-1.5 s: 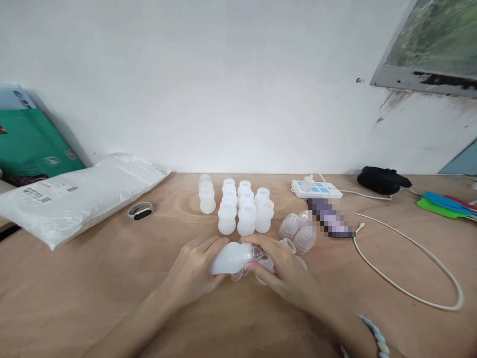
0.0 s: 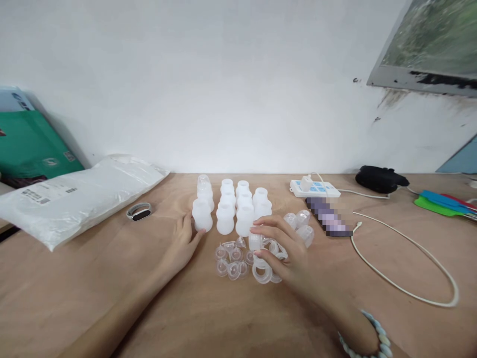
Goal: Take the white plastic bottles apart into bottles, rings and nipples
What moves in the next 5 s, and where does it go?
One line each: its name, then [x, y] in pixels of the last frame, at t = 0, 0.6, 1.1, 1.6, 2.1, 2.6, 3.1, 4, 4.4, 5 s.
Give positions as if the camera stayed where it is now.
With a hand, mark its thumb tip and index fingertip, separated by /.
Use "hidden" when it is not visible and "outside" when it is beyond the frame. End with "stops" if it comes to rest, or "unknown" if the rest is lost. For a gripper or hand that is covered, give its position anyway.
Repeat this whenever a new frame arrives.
white plastic bottle: [206, 194] [206, 194] [206, 194] [206, 194] [206, 194] [206, 194] [206, 194] [206, 194] [204, 193] [187, 188]
translucent screw ring: [255, 240] [244, 249] [234, 260] [240, 274] [271, 228] [280, 218] [280, 221] [279, 251] stops
clear silicone nipple: [265, 242] [254, 250] [242, 261] [230, 271] [222, 243] [227, 247] stops
translucent screw ring: [204, 186] [204, 186] [204, 186] [204, 186] [204, 186] [204, 186] [204, 186] [204, 186] [202, 185] [189, 177]
clear dome cap: [203, 180] [203, 180] [203, 180] [203, 180] [203, 180] [203, 180] [203, 180] [203, 180] [201, 178] [191, 170]
left hand: [204, 227]/[199, 216] [221, 241]/[224, 246] [243, 255]/[246, 266] [244, 270]/[230, 284] [219, 239]/[217, 251] [219, 240]/[219, 250] [221, 244]/[226, 245] [197, 199]/[191, 188] [206, 200]/[207, 193] [196, 194]/[188, 186]
right hand: [259, 247]/[250, 234] [246, 261]/[250, 248] [244, 269]/[236, 265] [239, 296]/[237, 265] [277, 234]/[271, 219] [283, 222]/[275, 208] [280, 227]/[273, 212] [271, 232]/[273, 232] stops

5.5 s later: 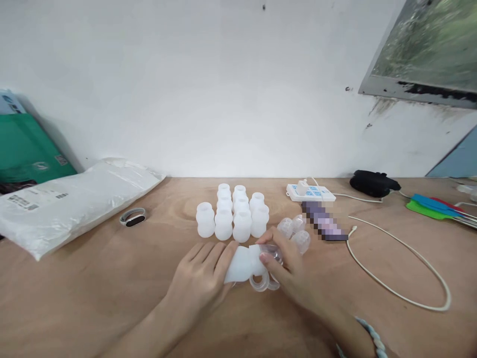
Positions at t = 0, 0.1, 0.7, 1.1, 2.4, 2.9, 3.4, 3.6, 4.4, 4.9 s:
white plastic bottle: [235, 265] [237, 272] [212, 279] [211, 273] [221, 273] [221, 272] [188, 267] [186, 223] [202, 226] [200, 226]
translucent screw ring: [255, 260] [258, 264] [240, 251] [233, 243] [246, 267] [241, 265] [253, 256] [253, 253] [246, 254] [237, 262]
clear silicone nipple: [267, 258] [271, 260] [251, 240] [243, 234] [257, 265] [251, 262] [265, 255] [265, 252] [258, 254] [247, 261]
clear dome cap: [271, 257] [274, 259] [315, 213] [299, 238] stops
left hand: [227, 265]/[242, 248] [230, 278]/[245, 259] [222, 300]/[232, 275] [230, 283]/[234, 263] [224, 301]/[232, 281] [223, 299]/[231, 282] [193, 272]/[212, 268] [190, 221]/[199, 217] [204, 234]/[191, 230] [240, 260]/[237, 273]
right hand: [259, 251]/[257, 249] [261, 251]/[262, 258] [310, 208]/[311, 208] [295, 215]/[306, 222] [240, 283]/[237, 257] [240, 276]/[238, 248] [254, 267]/[247, 250] [253, 262]/[249, 242] [246, 263]/[249, 245] [242, 276]/[237, 268]

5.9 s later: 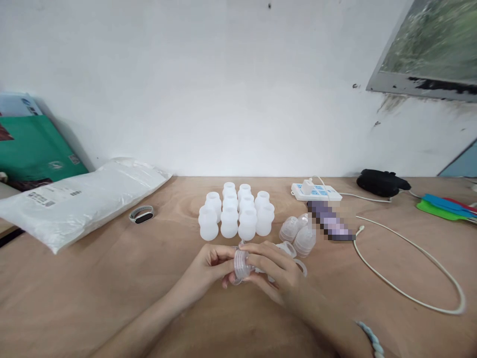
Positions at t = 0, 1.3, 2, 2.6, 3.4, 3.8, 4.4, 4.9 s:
translucent screw ring: [241, 264] [274, 238] [288, 222] [263, 247] stops
clear silicone nipple: [236, 271] [240, 254] [214, 248] [212, 254] [214, 269] stops
left hand: [248, 262]/[247, 277] [237, 254]/[231, 263] [205, 248]/[204, 257] [205, 244]/[201, 258] [207, 236]/[202, 249] [204, 232]/[199, 247] [217, 241]/[206, 255] [220, 244]/[210, 259]
right hand: [250, 270]/[241, 263] [284, 242]/[269, 231] [290, 222]/[285, 213] [262, 250]/[261, 246] [261, 246]/[255, 247] [261, 244]/[258, 245] [273, 237]/[287, 253] [319, 209]/[324, 227]

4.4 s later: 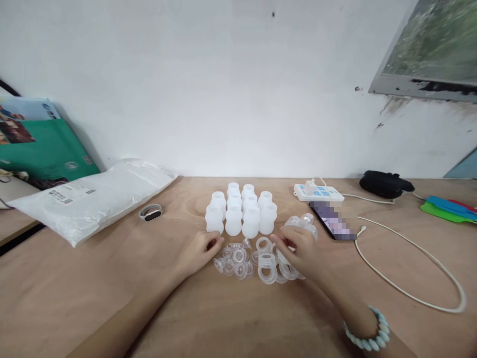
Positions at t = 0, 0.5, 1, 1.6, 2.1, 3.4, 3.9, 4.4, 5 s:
clear silicone nipple: [219, 265] [219, 265] [219, 265] [219, 265] [219, 265] [239, 259] [240, 262] [248, 254] [252, 266]
translucent screw ring: [267, 261] [267, 261] [267, 261] [267, 261] [267, 261] [252, 255] [248, 262] [251, 254] [245, 269]
left hand: [222, 238]/[212, 251] [224, 241]/[215, 255] [225, 242]/[215, 255] [225, 242]/[217, 256] [228, 243]/[217, 255] [243, 258]/[234, 254] [245, 262]/[246, 266] [252, 262]/[245, 259] [257, 284]/[243, 262]
right hand: [276, 234]/[288, 250] [320, 208]/[325, 226] [302, 223]/[307, 232] [302, 230]/[304, 237] [316, 219]/[316, 225] [256, 269]/[256, 242] [245, 278]/[256, 264] [260, 253]/[254, 255] [261, 260]/[261, 269]

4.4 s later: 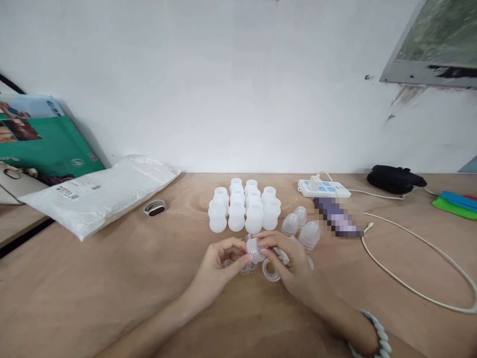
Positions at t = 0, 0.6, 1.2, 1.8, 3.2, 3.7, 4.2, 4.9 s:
white plastic bottle: [217, 216] [217, 216] [217, 216] [217, 216] [238, 249] [242, 250] stops
clear silicone nipple: [251, 250] [255, 262] [255, 258] [258, 261] [271, 250] stops
translucent screw ring: [254, 250] [248, 264] [245, 260] [248, 262] [260, 249] [262, 250] stops
left hand: [255, 257]/[248, 254] [260, 279]/[246, 257] [256, 280]/[242, 259] [222, 221]/[214, 207] [232, 249]/[245, 233] [234, 252]/[247, 236] [233, 252]/[247, 236] [238, 255]/[249, 237]
right hand: [263, 249]/[257, 250] [264, 255]/[264, 264] [250, 278]/[246, 247] [250, 274]/[252, 252] [263, 249]/[263, 238] [262, 255]/[259, 234] [268, 246]/[261, 233] [264, 255]/[263, 249]

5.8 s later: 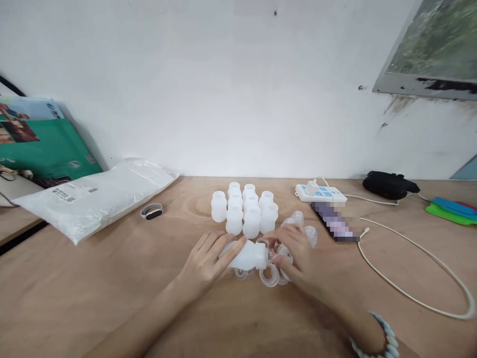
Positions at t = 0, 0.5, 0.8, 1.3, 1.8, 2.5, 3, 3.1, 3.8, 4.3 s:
white plastic bottle: [239, 255] [234, 250] [234, 249] [239, 260] [243, 258] [204, 214] [203, 214] [206, 216] [218, 222] [222, 225]
clear silicone nipple: [271, 256] [266, 250] [266, 247] [271, 253] [274, 247] hidden hidden hidden hidden hidden
clear dome cap: [309, 236] [307, 227] [313, 221] [274, 252] [276, 245] [202, 195] [200, 195] [209, 194] hidden hidden
translucent screw ring: [261, 256] [255, 250] [255, 248] [260, 254] [263, 249] [203, 203] [202, 202] [207, 202] hidden hidden
white plastic bottle: [234, 220] [234, 220] [234, 220] [234, 220] [234, 220] [234, 220] [234, 220] [234, 220] [236, 229] [228, 237]
white plastic bottle: [251, 222] [251, 222] [251, 222] [251, 222] [251, 222] [251, 222] [251, 222] [251, 222] [260, 229] [255, 240]
left hand: [237, 256]/[245, 240] [236, 260]/[241, 235] [237, 258]/[241, 231] [242, 266]/[248, 239] [250, 266]/[249, 241] [209, 219]/[206, 213] [205, 220]/[197, 203] [209, 223]/[208, 211] [215, 234]/[219, 215] [218, 240]/[224, 218]
right hand: [270, 248]/[269, 247] [304, 227]/[302, 212] [306, 221]/[309, 211] [263, 265]/[264, 246] [265, 254]/[263, 235] [277, 235]/[273, 232] [272, 244]/[263, 248] [272, 246]/[264, 249] [271, 250]/[264, 250] [263, 255]/[267, 251]

